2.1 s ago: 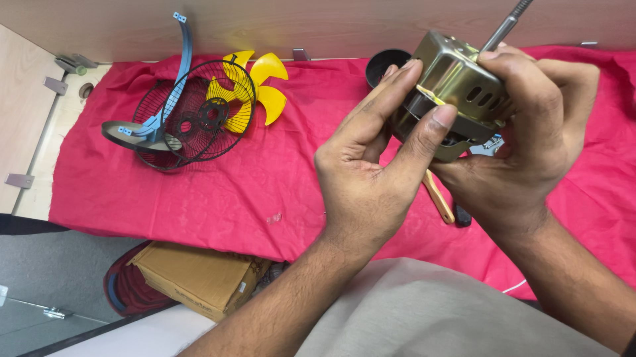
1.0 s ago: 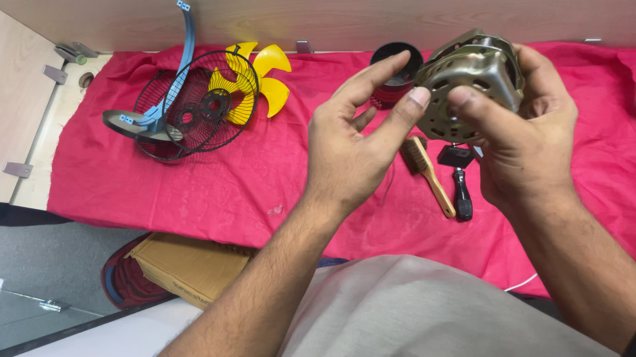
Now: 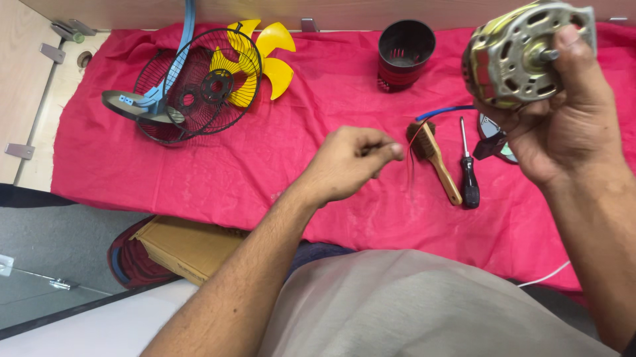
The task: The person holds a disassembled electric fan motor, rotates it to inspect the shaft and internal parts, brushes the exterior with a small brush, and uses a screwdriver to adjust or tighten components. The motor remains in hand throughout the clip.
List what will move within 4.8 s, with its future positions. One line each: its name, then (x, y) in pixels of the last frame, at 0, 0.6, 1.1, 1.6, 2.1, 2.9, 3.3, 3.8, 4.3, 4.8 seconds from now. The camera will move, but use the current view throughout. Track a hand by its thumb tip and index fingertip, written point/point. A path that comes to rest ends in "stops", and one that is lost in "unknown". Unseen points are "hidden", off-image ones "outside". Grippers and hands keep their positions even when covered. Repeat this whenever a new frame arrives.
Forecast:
metal fan motor: (527, 56) (460, 123) (445, 132) (435, 143) (423, 155) (410, 158) (407, 159) (409, 157) (414, 143) (422, 129)
long metal screw: hidden hidden (394, 91) (430, 102) (416, 112) (395, 126) (392, 125) (394, 126) (399, 112) (403, 124)
left hand: (393, 155)/(392, 159) (330, 185)/(333, 183) (394, 93)/(394, 83) (426, 100)/(428, 90) (412, 124)/(419, 116) (391, 128)/(391, 121) (386, 130)/(386, 128) (385, 130)/(389, 125) (393, 116)/(392, 107) (397, 131)/(397, 115)
right hand: (569, 34)/(528, 32) (473, 111)/(458, 109) (453, 121)/(445, 119) (442, 128)/(433, 133) (428, 141)/(423, 142) (404, 151)/(409, 137) (396, 150)/(404, 136) (399, 155)/(411, 137) (405, 145)/(420, 117) (412, 157)/(429, 94)

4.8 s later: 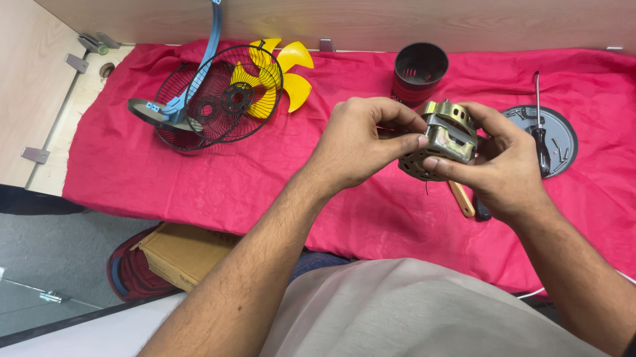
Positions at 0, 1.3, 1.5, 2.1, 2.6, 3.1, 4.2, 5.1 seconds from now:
metal fan motor: (442, 141) (463, 121) (457, 122) (460, 126) (457, 126) (442, 137) (421, 134) (430, 151)
left hand: (420, 141)/(420, 126) (422, 141)/(418, 131) (419, 143)/(418, 131) (420, 141)/(406, 127) (433, 141)/(413, 95) (434, 126)/(431, 97) (429, 115)/(408, 104) (453, 164)/(416, 118)
right hand: (432, 166)/(448, 109) (435, 148)/(483, 87) (435, 148)/(478, 92) (432, 147)/(482, 92) (442, 162)/(476, 95) (443, 158)/(459, 87) (438, 133)/(435, 96) (484, 110)/(423, 128)

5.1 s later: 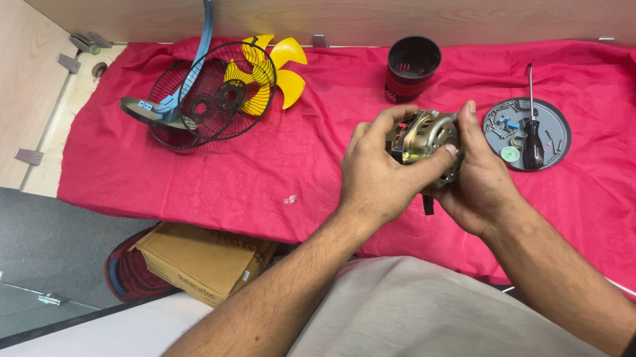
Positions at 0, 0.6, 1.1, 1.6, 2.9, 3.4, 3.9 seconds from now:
metal fan motor: (425, 145) (434, 135) (448, 137) (419, 155) (404, 143) (406, 139) (412, 138)
left hand: (448, 158)/(411, 112) (458, 166)/(417, 99) (460, 174)/(432, 88) (422, 138)/(389, 142) (402, 132)/(396, 141) (399, 134)/(391, 136) (405, 133)/(381, 124)
right hand: (478, 103)/(418, 122) (497, 100)/(430, 108) (521, 94)/(457, 102) (454, 131)/(432, 128) (427, 150)/(425, 138) (434, 133)/(432, 125) (438, 135)/(409, 136)

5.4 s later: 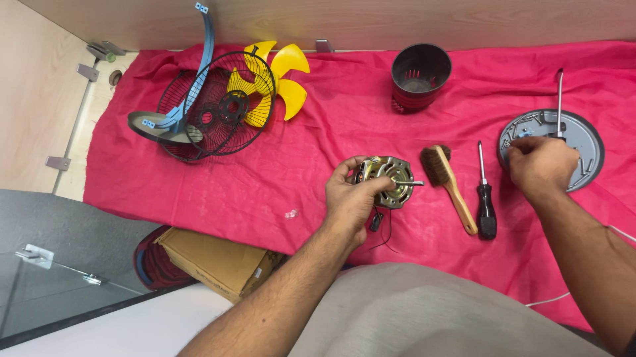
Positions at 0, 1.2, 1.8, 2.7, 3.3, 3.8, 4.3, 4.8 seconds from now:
metal fan motor: (384, 181) (398, 183) (391, 221) (389, 230) (390, 229) (389, 222) (387, 213) (385, 213)
small metal nut: hidden (419, 157) (400, 193) (400, 201) (404, 200) (402, 195) (398, 191) (398, 188)
left hand: (390, 185)/(367, 158) (402, 185)/(388, 153) (395, 224)/(394, 183) (389, 235)/(391, 190) (392, 235)/(389, 195) (398, 228)/(387, 187) (398, 229)/(379, 180) (399, 226)/(379, 182)
right hand: (514, 151)/(516, 145) (428, 155)/(421, 161) (407, 194)/(399, 193) (406, 202)/(403, 198) (412, 202)/(406, 198) (409, 197)/(413, 192) (404, 191)/(410, 198) (408, 191)/(410, 188)

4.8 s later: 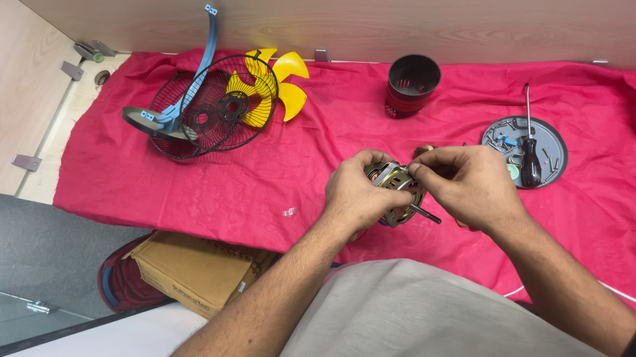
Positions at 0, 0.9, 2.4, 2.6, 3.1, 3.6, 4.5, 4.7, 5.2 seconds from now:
metal fan motor: (394, 191) (390, 188) (389, 184) (386, 180) (397, 162) (393, 150) (416, 138) (425, 130) (409, 149)
left hand: (408, 200)/(387, 164) (404, 196)/(384, 160) (403, 206)/(386, 166) (397, 197)/(379, 161) (399, 161)/(375, 139) (392, 142)/(366, 137) (372, 127)/(384, 127) (362, 120)/(382, 123) (359, 92)/(431, 130)
right hand: (416, 168)/(417, 168) (412, 168)/(408, 157) (414, 183)/(414, 179) (406, 170)/(404, 165) (398, 185)/(428, 127) (391, 193)/(409, 150) (415, 166)/(446, 126) (419, 161)/(460, 118) (409, 187)/(441, 126)

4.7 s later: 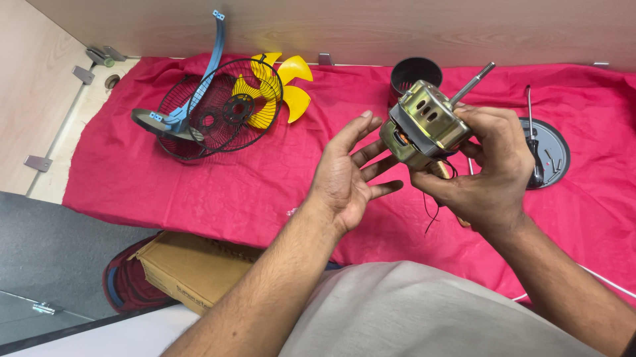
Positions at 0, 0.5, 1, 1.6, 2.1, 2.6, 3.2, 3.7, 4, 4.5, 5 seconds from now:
metal fan motor: (424, 126) (408, 144) (398, 165) (384, 152) (386, 155) (389, 161) (384, 172) (383, 173) (385, 192) (382, 187) (375, 190)
left hand: (363, 115)/(383, 120) (360, 89)/(430, 126) (382, 122)/(413, 129) (365, 121)/(389, 124) (367, 118)/(386, 124) (373, 129)/(388, 133) (368, 140)/(383, 148) (367, 143)/(382, 146) (369, 163)/(386, 172) (382, 186)/(373, 159) (381, 199)/(363, 164)
right hand: (419, 156)/(458, 114) (408, 181)/(439, 122) (408, 194)/(414, 140) (396, 177)/(391, 142) (384, 178)/(387, 146) (387, 175)/(393, 145) (383, 187)/(392, 166) (387, 189)/(389, 158) (388, 204)/(385, 177) (392, 195)/(390, 166) (395, 186)/(384, 168)

